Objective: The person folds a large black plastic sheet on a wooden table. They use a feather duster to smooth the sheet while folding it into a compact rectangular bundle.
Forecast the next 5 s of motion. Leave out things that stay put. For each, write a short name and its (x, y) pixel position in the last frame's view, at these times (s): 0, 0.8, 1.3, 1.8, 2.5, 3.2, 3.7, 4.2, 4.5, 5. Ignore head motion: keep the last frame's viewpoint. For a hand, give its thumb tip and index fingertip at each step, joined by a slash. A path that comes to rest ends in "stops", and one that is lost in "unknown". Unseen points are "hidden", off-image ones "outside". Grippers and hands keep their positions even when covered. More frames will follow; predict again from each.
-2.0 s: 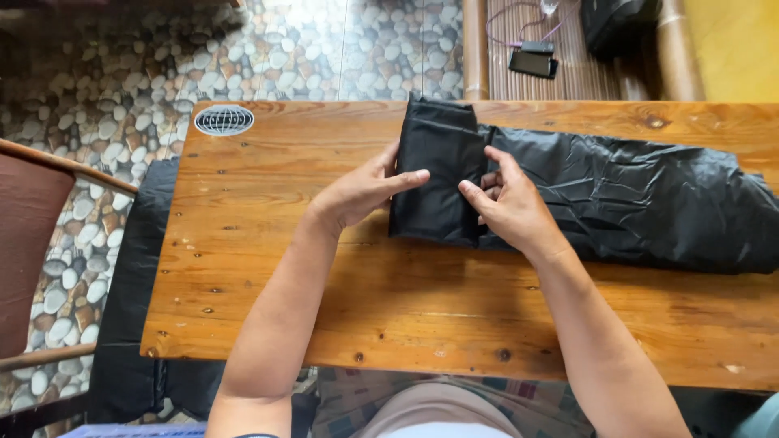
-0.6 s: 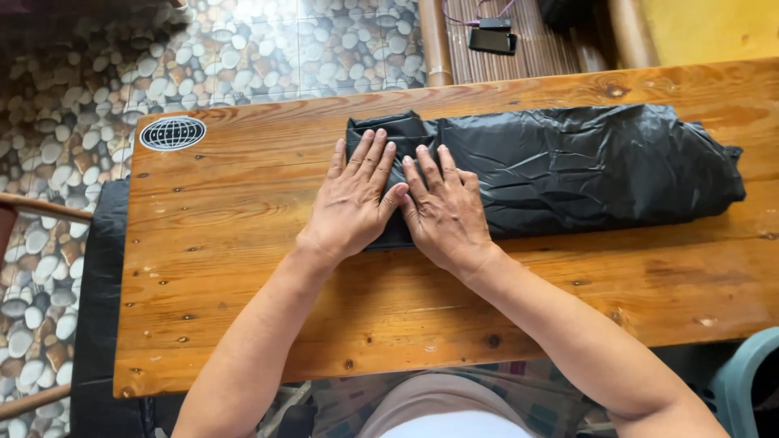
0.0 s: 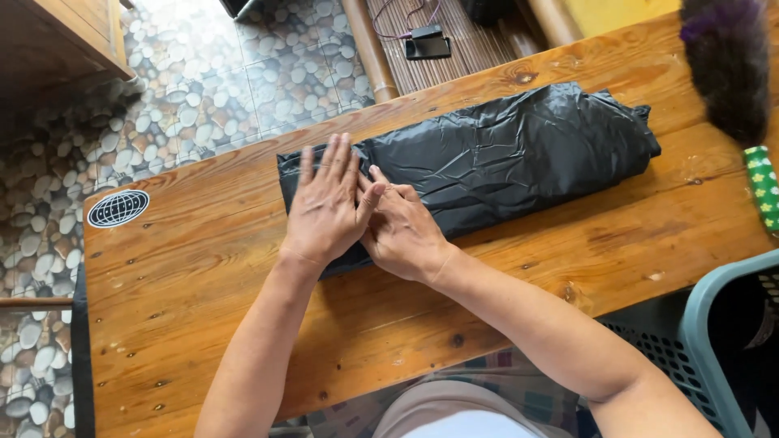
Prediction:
black plastic sheet: (469, 170) (458, 173) (460, 174) (456, 175) (457, 176) (454, 183) (464, 179) (460, 175) (460, 175) (467, 174)
feather duster with green handle: (735, 103) (735, 103) (735, 103) (730, 91) (433, 235) (591, 150) (730, 90) (706, 108) stops
left hand: (383, 188)/(358, 155) (399, 197)/(364, 154) (400, 201)/(374, 157) (398, 198)/(375, 152) (386, 194)/(379, 162) (391, 195)/(372, 150) (390, 195)/(371, 152) (379, 186)/(368, 151) (375, 185)/(367, 148) (371, 206)/(368, 182)
right hand: (357, 226)/(344, 187) (452, 167)/(461, 129) (424, 189)/(427, 151) (712, 124)/(766, 99) (521, 325)/(502, 269) (647, 237)/(626, 197) (696, 141)/(751, 105) (375, 279)/(363, 247) (371, 284)/(366, 249) (409, 269)/(397, 234)

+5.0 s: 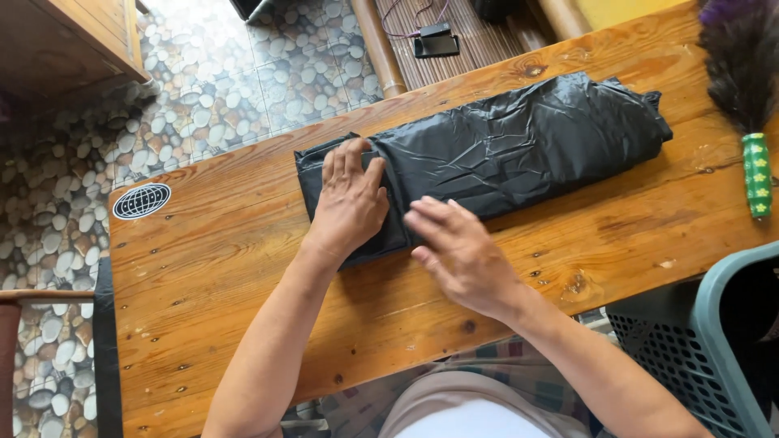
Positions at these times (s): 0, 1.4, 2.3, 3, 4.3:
black plastic sheet: (477, 162) (483, 150) (400, 172) (403, 171) (398, 176)
left hand: (383, 194)/(379, 170) (383, 195)/(394, 177) (387, 200)/(375, 174) (393, 251)/(370, 196) (336, 222)/(305, 188)
right hand: (421, 252)/(409, 219) (512, 175)/(533, 167) (440, 217)/(403, 161) (438, 215)/(406, 159) (406, 232)/(371, 190)

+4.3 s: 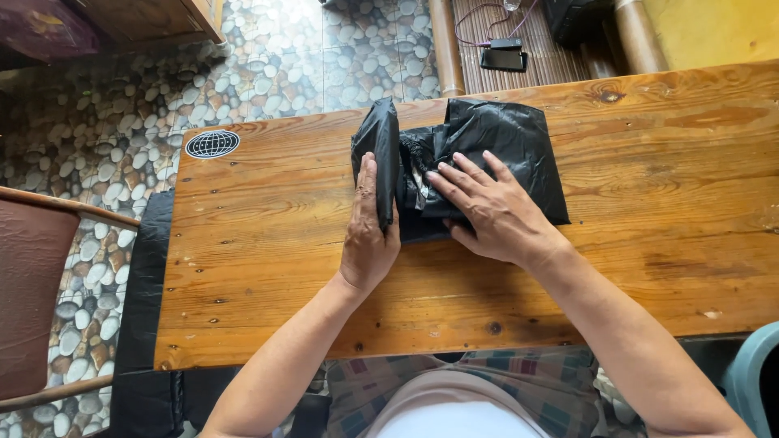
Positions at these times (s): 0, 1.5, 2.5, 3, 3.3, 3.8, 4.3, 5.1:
left hand: (392, 201)/(374, 162) (418, 220)/(408, 166) (424, 232)/(424, 175) (425, 230)/(422, 173) (425, 229)/(422, 173) (426, 225)/(414, 166) (426, 231)/(421, 170) (433, 222)/(417, 168)
right hand: (452, 226)/(430, 179) (434, 198)/(432, 159) (528, 237)/(553, 162) (532, 226)/(527, 168) (506, 220)/(483, 176) (506, 217)/(475, 189) (475, 230)/(447, 176) (448, 227)/(424, 186)

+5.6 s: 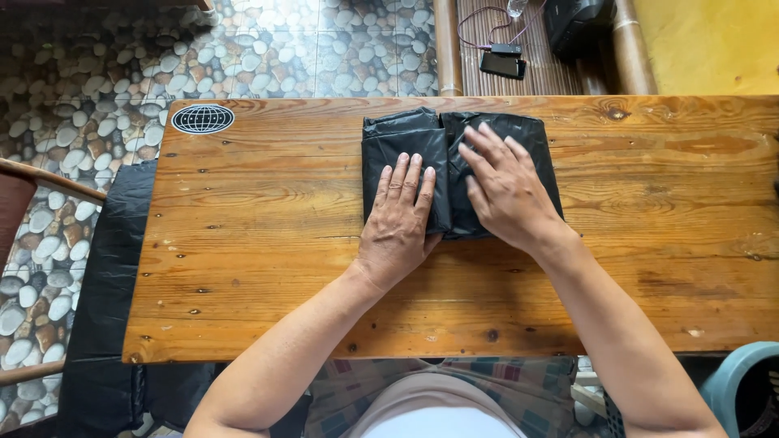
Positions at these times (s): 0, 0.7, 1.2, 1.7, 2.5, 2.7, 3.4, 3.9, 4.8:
left hand: (436, 236)/(432, 170) (433, 239)/(435, 174) (444, 206)/(432, 162) (443, 210)/(431, 168) stops
right hand: (468, 184)/(454, 149) (452, 171)/(444, 129) (438, 177)/(436, 135) (513, 143)/(536, 103) (452, 176)/(464, 142) (452, 176)/(463, 143) (498, 150)/(514, 117) (549, 155)/(577, 132) (458, 217)/(510, 166)

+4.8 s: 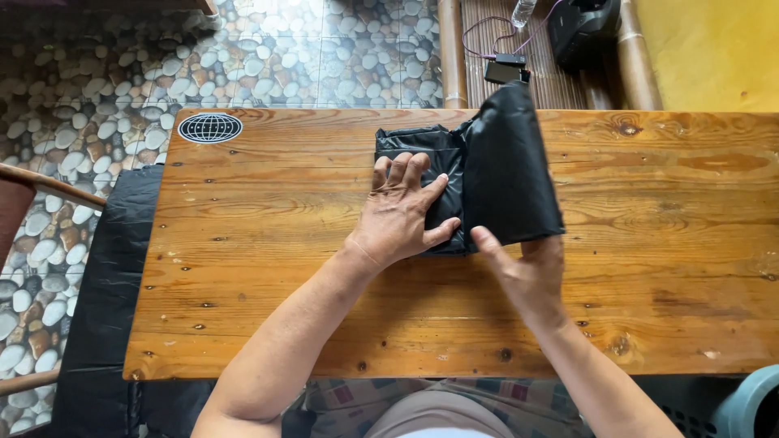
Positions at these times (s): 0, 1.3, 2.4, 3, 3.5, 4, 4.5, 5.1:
black plastic sheet: (472, 183) (419, 188) (445, 257) (440, 260) (444, 259) (446, 261) (443, 261) (454, 251)
left hand: (456, 228)/(442, 184) (406, 167)/(375, 155) (466, 256)/(421, 194) (446, 258)/(404, 205) (453, 276)/(409, 208) (440, 279)/(407, 225) (445, 283)/(404, 221) (439, 274)/(411, 207)
right hand: (470, 234)/(525, 183) (446, 199)/(457, 159) (442, 216)/(444, 179) (442, 212)/(436, 180) (463, 203)/(443, 174) (465, 210)/(449, 184) (471, 215)/(464, 187) (465, 211)/(456, 195)

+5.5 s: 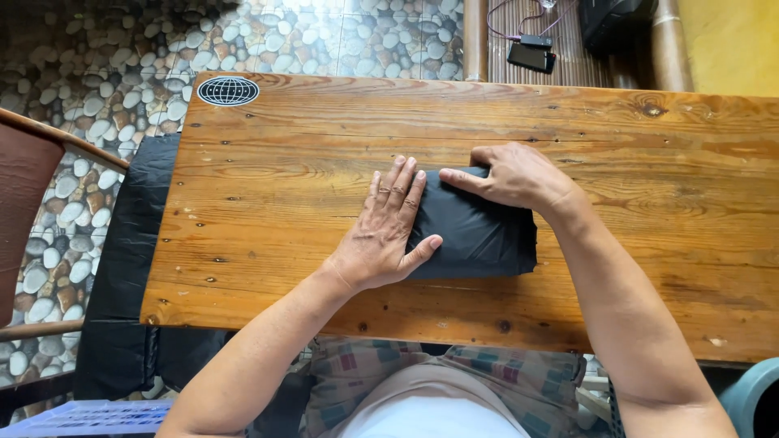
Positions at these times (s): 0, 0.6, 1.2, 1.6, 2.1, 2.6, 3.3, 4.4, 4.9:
black plastic sheet: (463, 224) (477, 191) (474, 182) (470, 186) (460, 186) (483, 177) (498, 164) (493, 200) (487, 205)
left hand: (441, 240)/(424, 173) (437, 130)/(434, 128) (424, 131)/(422, 129) (417, 132)/(415, 141) (418, 133)/(412, 147) (439, 143)/(434, 126) (448, 202)/(454, 170) (507, 239)/(489, 169) (503, 244)/(488, 170)
right hand: (443, 173)/(477, 181) (487, 154)/(515, 147) (511, 134)/(523, 130) (538, 127)/(532, 95) (467, 164)/(464, 128) (526, 170)/(537, 107) (534, 196)/(545, 167) (524, 254)/(507, 218) (492, 198)/(500, 151)

